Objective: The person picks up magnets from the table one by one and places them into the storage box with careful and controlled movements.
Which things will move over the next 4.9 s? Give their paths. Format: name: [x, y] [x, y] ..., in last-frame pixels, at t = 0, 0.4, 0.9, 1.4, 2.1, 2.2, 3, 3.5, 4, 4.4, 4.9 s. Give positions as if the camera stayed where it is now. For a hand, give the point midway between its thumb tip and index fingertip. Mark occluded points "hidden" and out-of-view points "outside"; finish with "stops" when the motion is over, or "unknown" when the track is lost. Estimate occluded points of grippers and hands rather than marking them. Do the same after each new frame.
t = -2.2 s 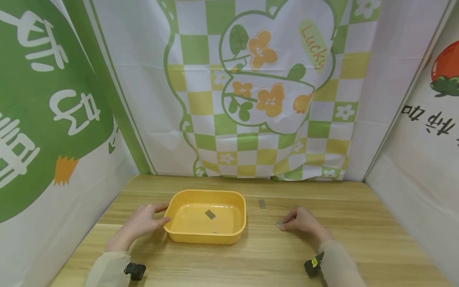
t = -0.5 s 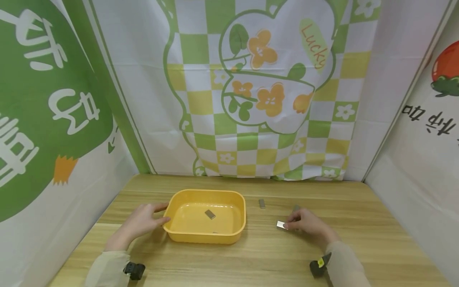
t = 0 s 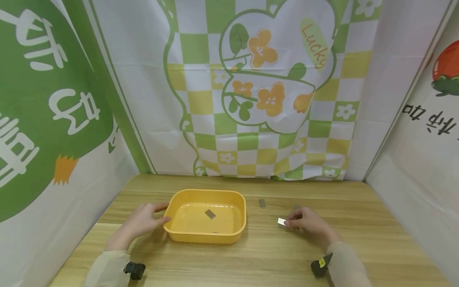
small gray rectangular magnet: [283, 222] [283, 219] [282, 218] [278, 214] [274, 211] [272, 211] [268, 208] [263, 207] [258, 204] [254, 203] [248, 202]
right hand: [278, 221] [278, 219] [278, 218] [275, 214] [269, 210] [268, 210] [263, 208] [259, 207] [255, 204] [250, 202] [244, 201]

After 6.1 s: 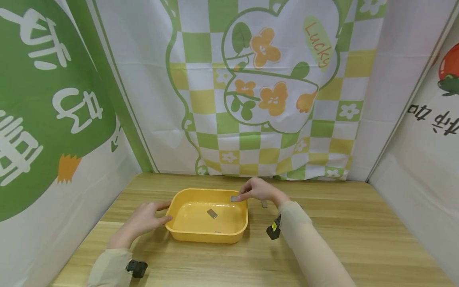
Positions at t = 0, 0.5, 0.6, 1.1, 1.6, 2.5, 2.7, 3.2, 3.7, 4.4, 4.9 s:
small gray rectangular magnet: [235, 199] [232, 198] [231, 198] [229, 200] [229, 201] [224, 202] [224, 203] [222, 213] stops
right hand: [231, 197] [228, 197] [228, 197] [226, 198] [226, 198] [223, 199] [222, 201] [222, 202] [225, 197] [231, 196] [238, 196]

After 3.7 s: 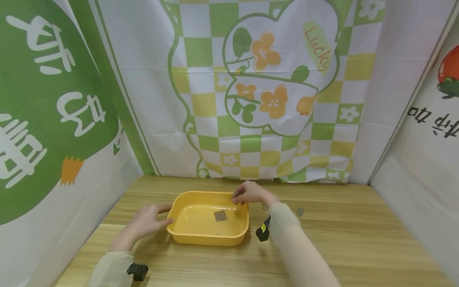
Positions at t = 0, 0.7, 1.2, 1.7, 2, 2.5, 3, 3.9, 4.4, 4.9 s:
right hand: [226, 199] [232, 198] [239, 198] [247, 197] [253, 197] [261, 199] [267, 201] [279, 203] [284, 203] [289, 205]

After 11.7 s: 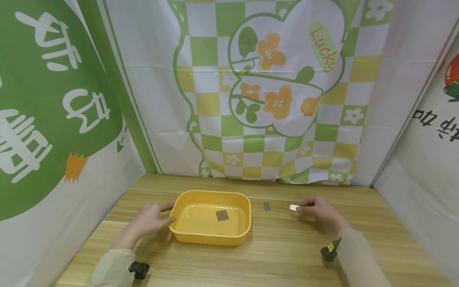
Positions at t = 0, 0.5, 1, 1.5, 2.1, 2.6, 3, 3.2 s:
small gray rectangular magnet: [294, 207] [289, 205] [283, 203] [275, 202] [267, 201] [255, 199] [249, 199] [246, 199]
right hand: [290, 207] [285, 203] [278, 202] [272, 201] [264, 200] [253, 199] [247, 199] [243, 198]

